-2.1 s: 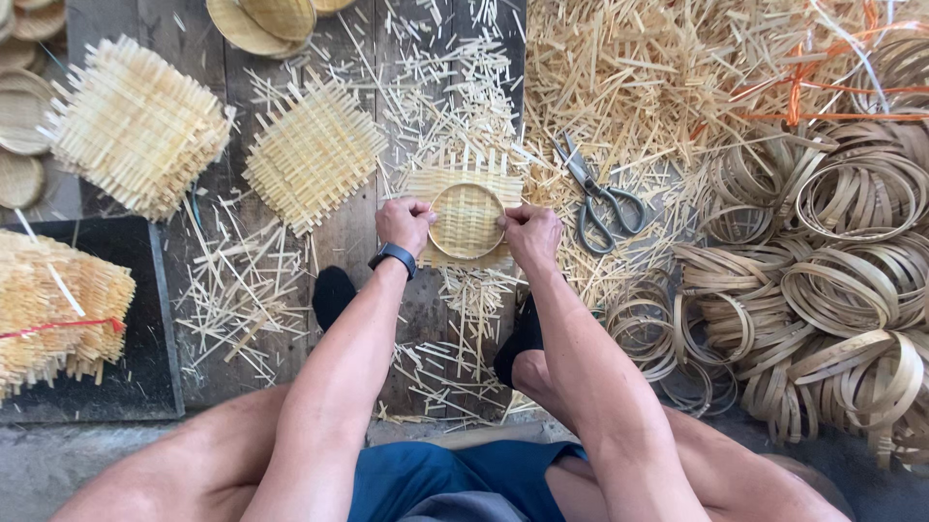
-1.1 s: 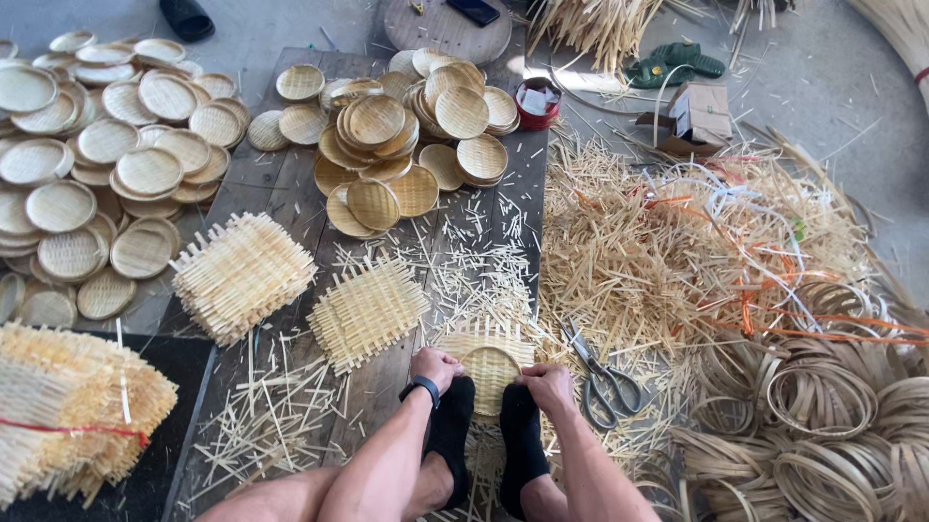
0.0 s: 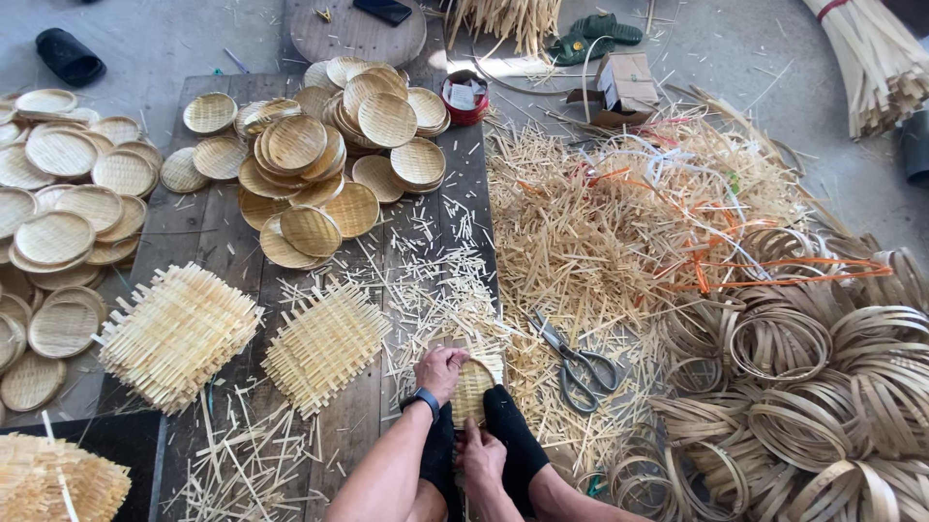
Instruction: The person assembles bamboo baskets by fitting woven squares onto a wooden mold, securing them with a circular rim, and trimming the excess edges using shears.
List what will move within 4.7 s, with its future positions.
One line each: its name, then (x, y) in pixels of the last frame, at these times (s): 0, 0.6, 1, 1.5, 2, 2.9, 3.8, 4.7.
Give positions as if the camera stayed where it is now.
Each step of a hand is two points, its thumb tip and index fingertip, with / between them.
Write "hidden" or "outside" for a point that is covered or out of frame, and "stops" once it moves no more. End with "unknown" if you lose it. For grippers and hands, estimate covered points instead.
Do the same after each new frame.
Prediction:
circular bamboo rim: (472, 390) (465, 400) (465, 400) (463, 388) (457, 403) (467, 386) (479, 390) (472, 393)
metal shears: (573, 362) (573, 362) (573, 362) (573, 362) (575, 367) (564, 416) (542, 393) (542, 394)
left hand: (465, 354)/(465, 356) (462, 364)/(458, 362) (464, 361)/(460, 363) (466, 411)/(474, 401) (474, 413)/(455, 378) (469, 398)/(469, 367) (488, 402)/(482, 378) (491, 404)/(472, 372)
right hand: (467, 420)/(459, 436) (483, 375)/(493, 381) (485, 376)/(490, 385) (616, 367)/(625, 373) (572, 424)/(590, 391) (572, 412)/(573, 394) (558, 410)/(572, 391) (555, 411)/(571, 389)

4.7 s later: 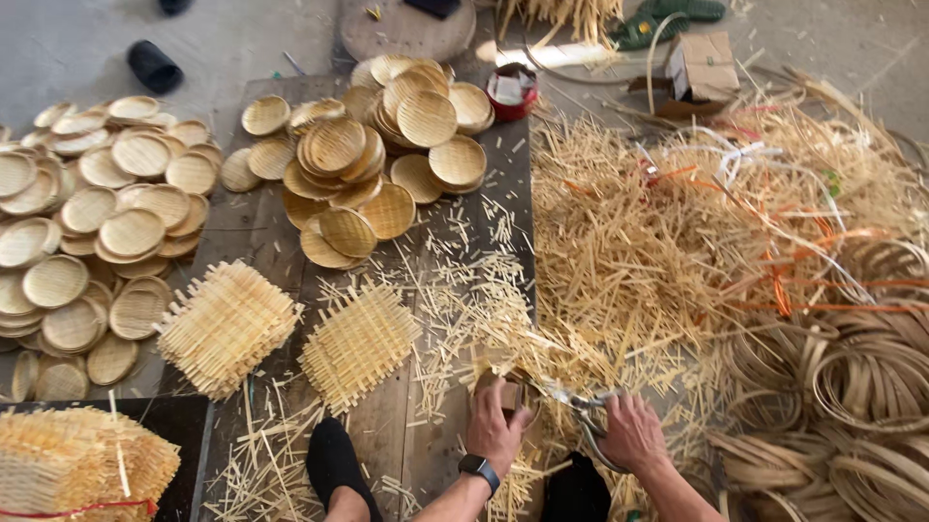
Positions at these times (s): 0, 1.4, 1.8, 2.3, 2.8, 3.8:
circular bamboo rim: (505, 402) (517, 407) (514, 408) (514, 411) (514, 413) (525, 438)
woven bamboo square: (507, 386) (521, 392) (518, 397) (515, 405) (515, 408) (526, 436)
round wooden mold: (507, 400) (519, 405) (516, 409) (515, 411) (516, 414) (524, 436)
metal shears: (582, 407) (576, 407) (575, 409) (569, 411) (568, 408) (645, 392)
left hand: (524, 415)/(506, 380) (524, 425)/(534, 400) (511, 428)/(525, 393) (521, 426)/(535, 400) (508, 431)/(533, 417) (502, 415)/(499, 410)
right hand: (597, 426)/(616, 404) (585, 427)/(611, 400) (579, 423)/(608, 397) (586, 431)/(612, 408) (586, 424)/(609, 406) (548, 414)/(550, 417)

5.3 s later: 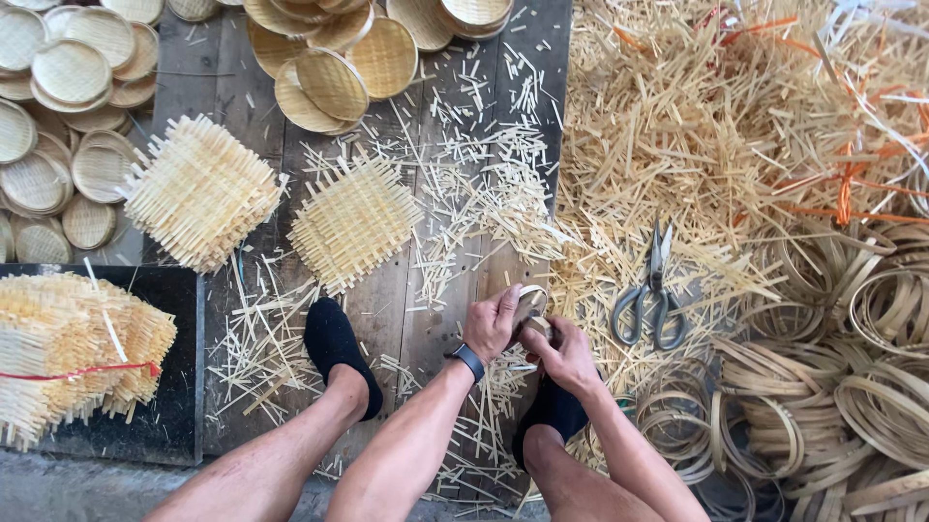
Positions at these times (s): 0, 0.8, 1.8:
round wooden mold: (531, 322) (514, 307) (495, 300)
woven bamboo square: (354, 223) (354, 223) (353, 202)
left hand: (512, 294)/(518, 292) (501, 284)/(504, 304) (331, 235)/(322, 237)
right hand: (527, 333)/(532, 335) (554, 307)/(523, 303) (519, 309)/(515, 322)

